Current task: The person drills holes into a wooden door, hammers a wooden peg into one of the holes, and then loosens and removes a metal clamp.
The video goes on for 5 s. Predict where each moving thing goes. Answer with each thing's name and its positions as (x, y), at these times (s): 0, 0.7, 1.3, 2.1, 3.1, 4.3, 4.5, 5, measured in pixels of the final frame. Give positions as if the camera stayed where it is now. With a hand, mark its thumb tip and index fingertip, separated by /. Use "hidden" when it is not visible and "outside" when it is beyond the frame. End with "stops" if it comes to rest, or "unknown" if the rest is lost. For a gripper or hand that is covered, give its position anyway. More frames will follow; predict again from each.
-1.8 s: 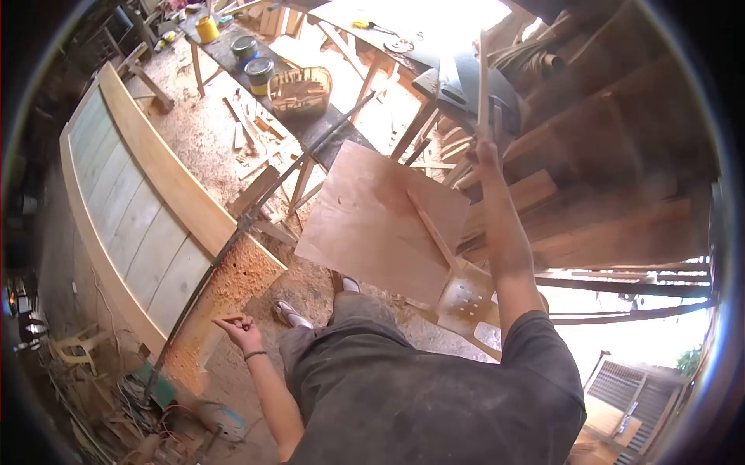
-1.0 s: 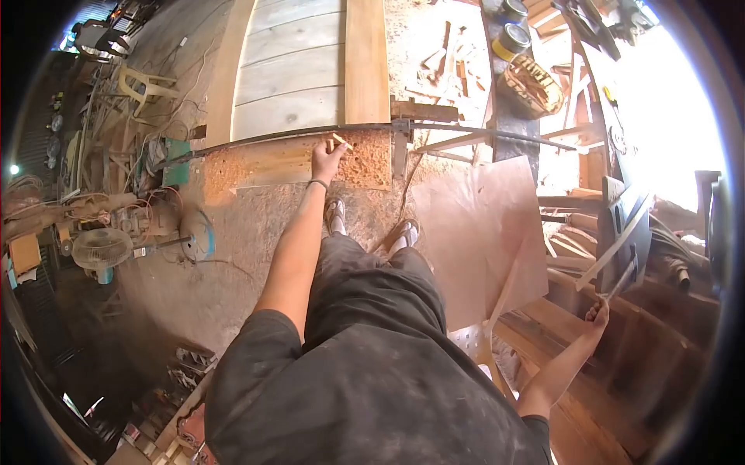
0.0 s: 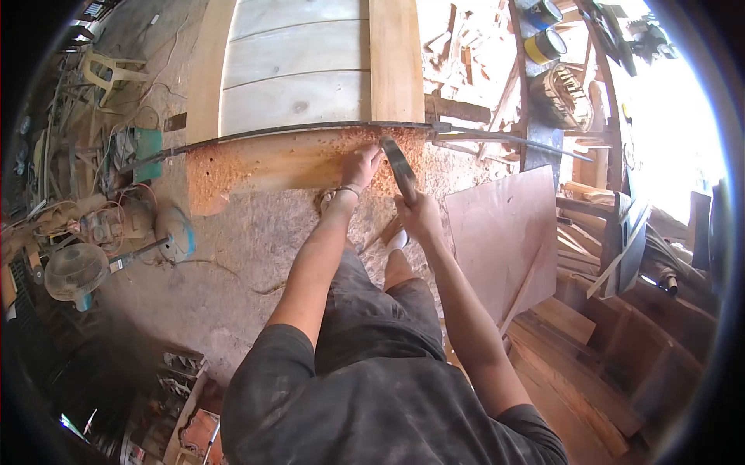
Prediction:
claw hammer with wooden handle: (404, 180) (499, 157) (551, 260) (408, 133) (424, 192) (460, 234) (471, 221) (426, 208)
small wooden peg: (382, 145) (373, 138) (345, 139) hidden hidden hidden hidden hidden
left hand: (382, 154)/(385, 142) (383, 151)/(384, 135) (330, 175)/(322, 152) (333, 183)/(326, 160) (328, 171)/(325, 155) (382, 164)/(380, 160) (388, 165)/(385, 158) (388, 168)/(385, 161)
right hand: (398, 200)/(405, 201) (430, 189)/(431, 199) (443, 210)/(444, 212) (400, 190)/(403, 197) (424, 225)/(423, 230) (454, 272)/(457, 275) (457, 273)/(458, 272) (422, 253)/(425, 257)

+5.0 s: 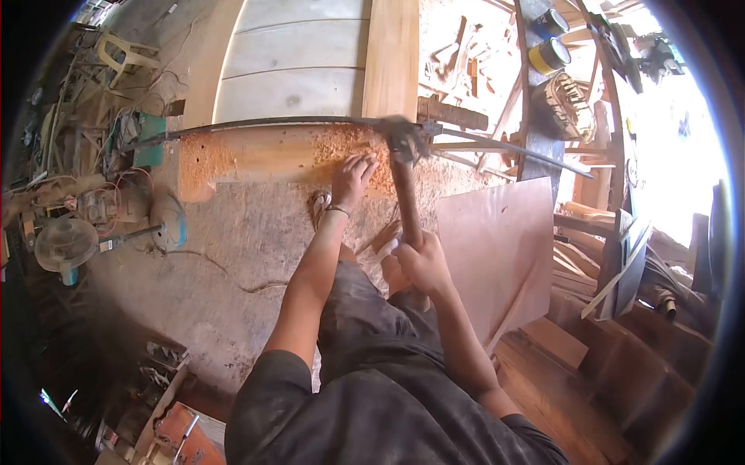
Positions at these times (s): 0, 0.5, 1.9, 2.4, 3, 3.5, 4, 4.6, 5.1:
claw hammer with wooden handle: (407, 203) (451, 190) (524, 215) (485, 176) (414, 222) (467, 333) (488, 348) (482, 349) (478, 348)
left hand: (375, 165)/(372, 157) (340, 182)/(333, 157) (336, 187)/(318, 161) (335, 200)/(323, 168) (333, 198)/(321, 161) (546, 223)/(545, 207) (602, 295)/(594, 286) (584, 131)/(589, 121) (583, 121)/(581, 114)
right hand: (399, 251)/(403, 257) (402, 243)/(403, 249) (378, 220)/(384, 219) (384, 196)/(384, 201) (382, 260)/(379, 265) (480, 356)/(481, 349) (485, 375)/(485, 369) (480, 373)/(480, 369) (462, 367)/(459, 371)

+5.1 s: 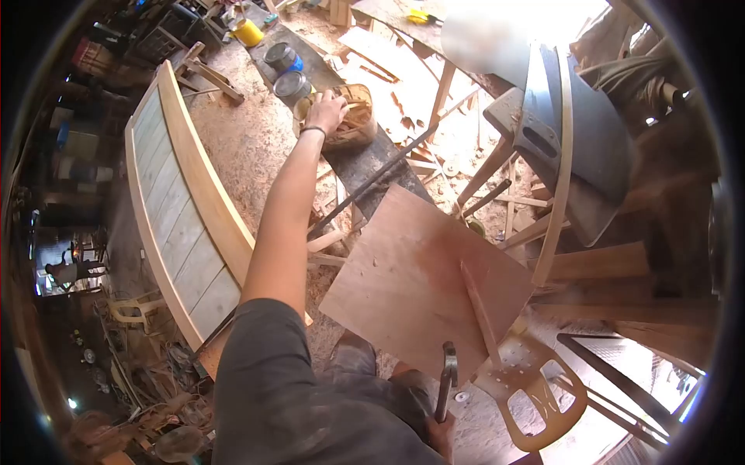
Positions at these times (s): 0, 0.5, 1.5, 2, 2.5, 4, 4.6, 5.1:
claw hammer with wooden handle: (445, 389) (465, 349) (253, 425) (275, 395) (265, 381) (138, 402) (192, 385) (189, 380)
small wooden peg: hidden (200, 325) (195, 406) (198, 383) (201, 363) (198, 370) (205, 362) (205, 362)
small wooden peg: hidden (212, 325) (203, 395) (234, 344) stops
left hand: (348, 110)/(344, 105) (199, 346)/(201, 333) (197, 410)/(203, 407) (220, 356)/(223, 354) (199, 363)/(201, 359) (195, 374)/(193, 372) (204, 372)/(218, 374) (204, 371)/(217, 373)
right hand: (427, 418)/(434, 420) (453, 379)/(460, 378) (266, 444)/(272, 437) (290, 423)/(299, 419) (277, 401)/(283, 398) (165, 410)/(165, 409) (201, 391)/(205, 388) (199, 389)/(201, 387)

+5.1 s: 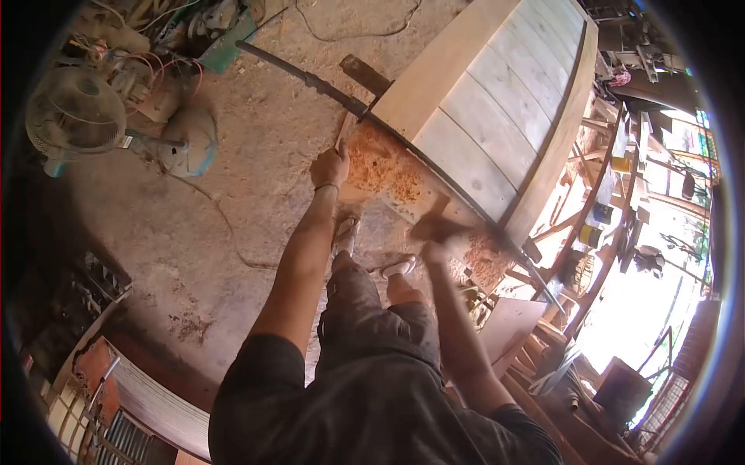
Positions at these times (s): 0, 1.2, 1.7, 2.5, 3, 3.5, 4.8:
claw hammer with wooden handle: (477, 239) (382, 351) (302, 408) (278, 382) (304, 395) (306, 392) (276, 393)
left hand: (344, 140)/(335, 157) (288, 273)/(280, 283) (268, 344)/(269, 333) (243, 370)/(246, 354) (267, 350)/(270, 339) (266, 349)/(265, 340) (234, 349)/(232, 337)
right hand: (423, 227)/(425, 225) (366, 362)/(365, 367) (293, 407)/(288, 410) (271, 384)/(267, 385) (298, 394)/(296, 394) (304, 392)/(300, 394) (263, 403)/(262, 402)

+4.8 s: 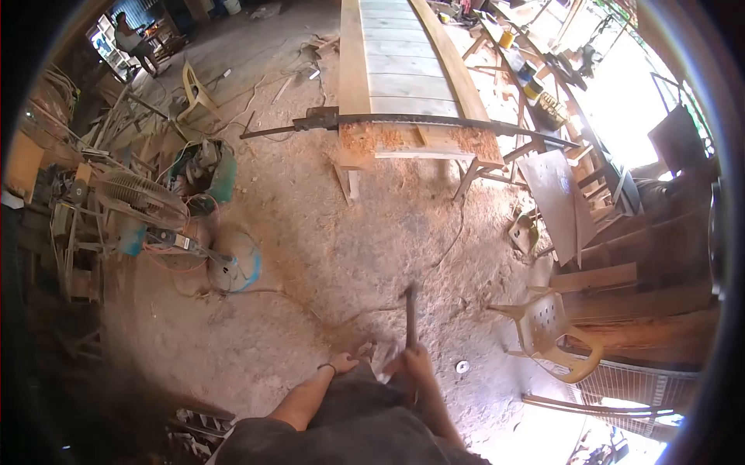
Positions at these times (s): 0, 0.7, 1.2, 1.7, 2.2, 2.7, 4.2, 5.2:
claw hammer with wooden handle: (411, 328) (389, 114) (388, 101) (392, 171) (431, 231) (501, 231) (373, 119) (430, 81)
small wooden peg: (423, 136) (423, 136) (423, 136) (423, 136) (423, 136) (423, 122) (361, 135) (358, 133)
left hand: (359, 364)/(352, 359) (359, 163)/(336, 148) (363, 159)/(338, 141) (361, 157)/(347, 139) (424, 137)/(427, 132) (430, 112)/(428, 115) (363, 134)/(362, 131) (359, 133)/(358, 133)
right hand: (406, 349)/(405, 355) (386, 133)/(387, 135) (375, 121)/(376, 122) (379, 188)/(381, 194) (416, 240)/(417, 255) (490, 243)/(491, 257) (366, 136)/(369, 143) (391, 108)/(391, 110)

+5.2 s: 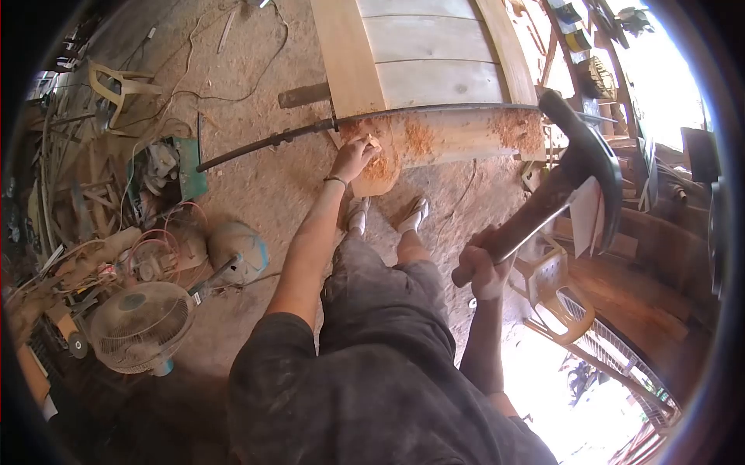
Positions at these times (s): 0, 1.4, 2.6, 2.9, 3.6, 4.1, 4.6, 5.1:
claw hammer with wooden handle: (545, 203) (410, 188) (557, 275) (433, 155) (585, 318) (487, 173) (524, 181) (542, 204)
left hand: (378, 150)/(374, 145) (380, 144)/(375, 136) (377, 188)/(359, 182) (378, 189)/(364, 182) (376, 187)/(359, 181) (375, 188)/(359, 185) (375, 191)/(364, 188) (375, 191)/(364, 189)
right hand: (475, 248)/(476, 254) (409, 227)/(413, 233) (435, 216)/(434, 212) (411, 207)/(412, 214) (488, 247)/(493, 240) (403, 225)/(406, 231) (429, 208)/(432, 211) (423, 206)/(425, 216)

